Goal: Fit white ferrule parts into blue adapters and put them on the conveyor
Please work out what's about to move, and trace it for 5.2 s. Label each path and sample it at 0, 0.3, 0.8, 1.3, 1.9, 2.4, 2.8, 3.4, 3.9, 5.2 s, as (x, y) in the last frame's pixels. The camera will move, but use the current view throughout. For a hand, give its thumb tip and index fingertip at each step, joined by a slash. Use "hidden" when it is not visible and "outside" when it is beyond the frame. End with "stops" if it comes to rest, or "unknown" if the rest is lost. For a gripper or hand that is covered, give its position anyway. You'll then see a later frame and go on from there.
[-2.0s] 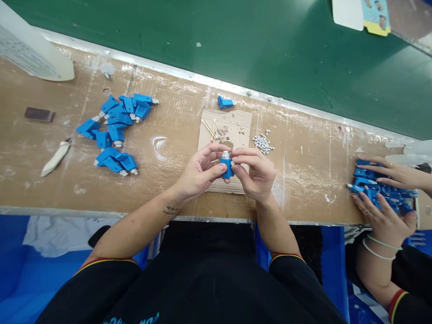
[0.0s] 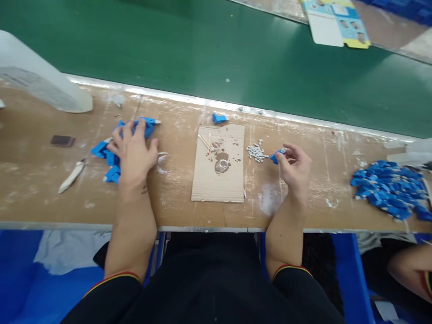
blue plastic adapter: (277, 157) (318, 162) stops
blue plastic adapter: (149, 131) (153, 141) (163, 138) (198, 159) (206, 173) (206, 175) (186, 166) (185, 159) (201, 165) (217, 177)
small white ferrule: hidden hidden hidden (243, 165) (223, 174) (222, 173) (230, 165) (229, 166) (238, 164) (226, 174)
left hand: (159, 141)/(151, 124) (157, 142)/(151, 142) (155, 131)/(153, 129) (205, 162)/(194, 156) (229, 175)/(221, 177) (230, 176)/(219, 180) (191, 147)/(197, 156) (191, 149)/(194, 144) (209, 164)/(213, 154) (224, 179)/(222, 166)
right hand: (278, 153)/(283, 146) (332, 157)/(342, 150) (269, 157)/(265, 156) (242, 168)/(243, 172) (223, 175)/(217, 173) (224, 174)/(218, 175) (232, 164)/(229, 166) (230, 165)/(227, 167) (237, 164)/(236, 163) (226, 175)/(223, 174)

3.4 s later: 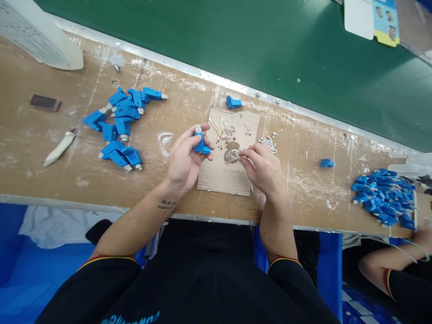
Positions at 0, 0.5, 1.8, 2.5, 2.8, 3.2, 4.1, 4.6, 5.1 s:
blue plastic adapter: (200, 144) (220, 154) (237, 170) (233, 158) (232, 159) (232, 159) (238, 178) (235, 184) (291, 160)
small white ferrule: (238, 157) (255, 157) (242, 166) (240, 169) (239, 170) (239, 170) hidden hidden hidden
left hand: (203, 134)/(207, 128) (224, 153)/(228, 142) (240, 172)/(237, 157) (235, 172)/(225, 177) (234, 172)/(225, 180) (236, 174)/(226, 180) (241, 183)/(241, 174) (246, 183)/(219, 174) (210, 136)/(198, 134)
right hand: (240, 156)/(236, 158) (254, 157)/(253, 156) (240, 167)/(240, 166) (239, 172)/(238, 169) (237, 172)/(236, 169) (237, 172)/(236, 169) (241, 186)/(241, 161) (237, 191)/(233, 177) (279, 162)/(294, 154)

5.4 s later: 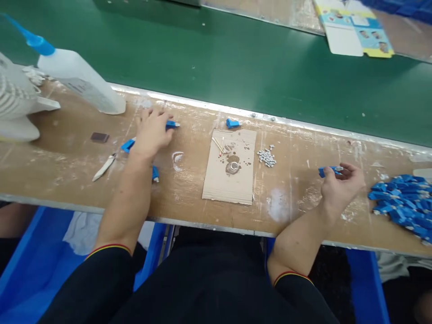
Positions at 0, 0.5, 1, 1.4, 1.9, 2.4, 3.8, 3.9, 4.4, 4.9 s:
blue plastic adapter: (329, 172) (338, 210) stops
blue plastic adapter: (171, 124) (185, 133) (204, 156) (220, 173) (220, 173) (204, 154) (232, 170) stops
small white ferrule: hidden hidden (282, 157) (239, 175) (236, 175) (239, 166) (240, 170) (240, 170) (237, 170) hidden
left hand: (173, 132)/(172, 124) (199, 130)/(193, 124) (218, 158)/(209, 156) (246, 178)/(235, 179) (243, 177)/(234, 182) (202, 143)/(214, 141) (240, 186)/(235, 163) (240, 189)/(234, 164) (240, 190)/(232, 166) (244, 188)/(237, 167)
right hand: (329, 166)/(342, 165) (276, 162)/(270, 160) (282, 157)/(278, 157) (237, 178)/(240, 173) (235, 179)/(229, 176) (242, 166)/(237, 168) (241, 171)/(237, 168) (240, 171)/(236, 169) (237, 172)/(233, 168) (236, 172)/(233, 175)

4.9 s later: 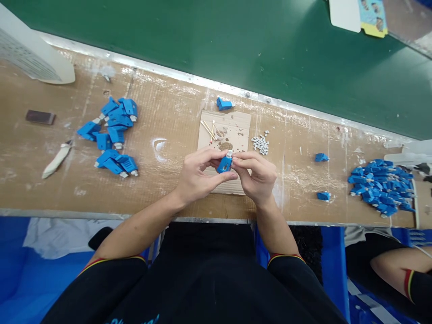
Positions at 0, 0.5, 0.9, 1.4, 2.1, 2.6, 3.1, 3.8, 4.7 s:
blue plastic adapter: (225, 164) (233, 174) (237, 168) (321, 158) (335, 179) stops
blue plastic adapter: (128, 165) (128, 165) (128, 165) (140, 156) (164, 139) (200, 145) (210, 165) (203, 157) (205, 150)
small white ferrule: hidden hidden hidden hidden hidden (268, 151) (254, 165) (241, 160) (241, 154)
left hand: (241, 181)/(233, 158) (241, 192)/(228, 160) (245, 186)/(224, 164) unknown
right hand: (231, 163)/(229, 167) (235, 184)/(231, 169) (233, 177)/(231, 164) (322, 155)/(325, 152) (268, 154)/(263, 154) (270, 153)/(265, 152) (252, 165)/(245, 163) (238, 159)/(234, 160) (240, 153)/(237, 154)

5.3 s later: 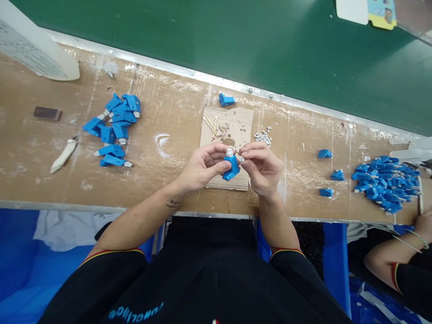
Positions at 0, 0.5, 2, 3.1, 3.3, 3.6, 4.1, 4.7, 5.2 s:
blue plastic adapter: (231, 167) (216, 159) (226, 160) (331, 164) stops
blue plastic adapter: (115, 161) (115, 161) (115, 161) (112, 159) (112, 149) (198, 127) (198, 139) (209, 158) (206, 154)
small white ferrule: hidden hidden hidden hidden hidden (262, 149) (265, 141) (226, 161) (223, 158)
left hand: (234, 164)/(232, 155) (236, 162)/(221, 155) (234, 171)/(231, 156) (125, 166)/(124, 161) (119, 152)/(106, 139) (202, 128)/(190, 114) (196, 133)/(193, 129) (231, 161)/(224, 163) (232, 159)/(220, 162)
right hand: (241, 161)/(237, 158) (237, 165)/(234, 163) (232, 167)/(236, 148) (342, 154)/(346, 156) (297, 152)/(293, 151) (264, 150)/(260, 151) (265, 143)/(260, 146) (220, 164)/(221, 160) (224, 160)/(230, 154)

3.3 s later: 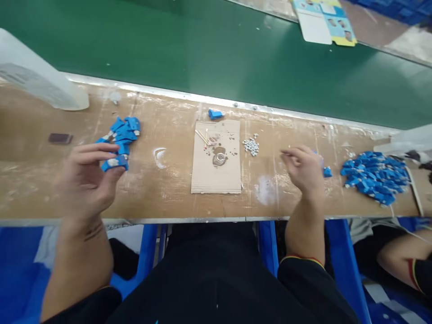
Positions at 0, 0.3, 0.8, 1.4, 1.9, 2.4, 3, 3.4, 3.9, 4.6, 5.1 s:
blue plastic adapter: (115, 162) (184, 138) (187, 148) (197, 163) (193, 160) (186, 152) (179, 147) (189, 146) (201, 155) (186, 148) (203, 159)
small white ferrule: hidden (251, 155) (248, 146) (213, 165) (211, 162) (225, 156) (224, 157) (233, 152) (236, 153) (224, 158) (217, 158)
left hand: (121, 165)/(111, 154) (187, 138)/(178, 128) (185, 144)/(184, 141) (216, 164)/(213, 168) (218, 162)/(210, 167) (188, 141)/(198, 141) (184, 134)/(186, 134) (191, 140)/(196, 133) (214, 167)/(206, 152) (196, 141)/(184, 144) (209, 160)/(207, 156)
right hand: (281, 154)/(278, 153) (253, 155)/(250, 157) (248, 148)/(244, 151) (208, 169)/(209, 165) (212, 165)/(215, 159) (226, 157)/(236, 149) (227, 159)/(232, 152) (231, 153)/(252, 147) (232, 156)/(252, 145) (227, 159)/(233, 153) (217, 162)/(233, 153)

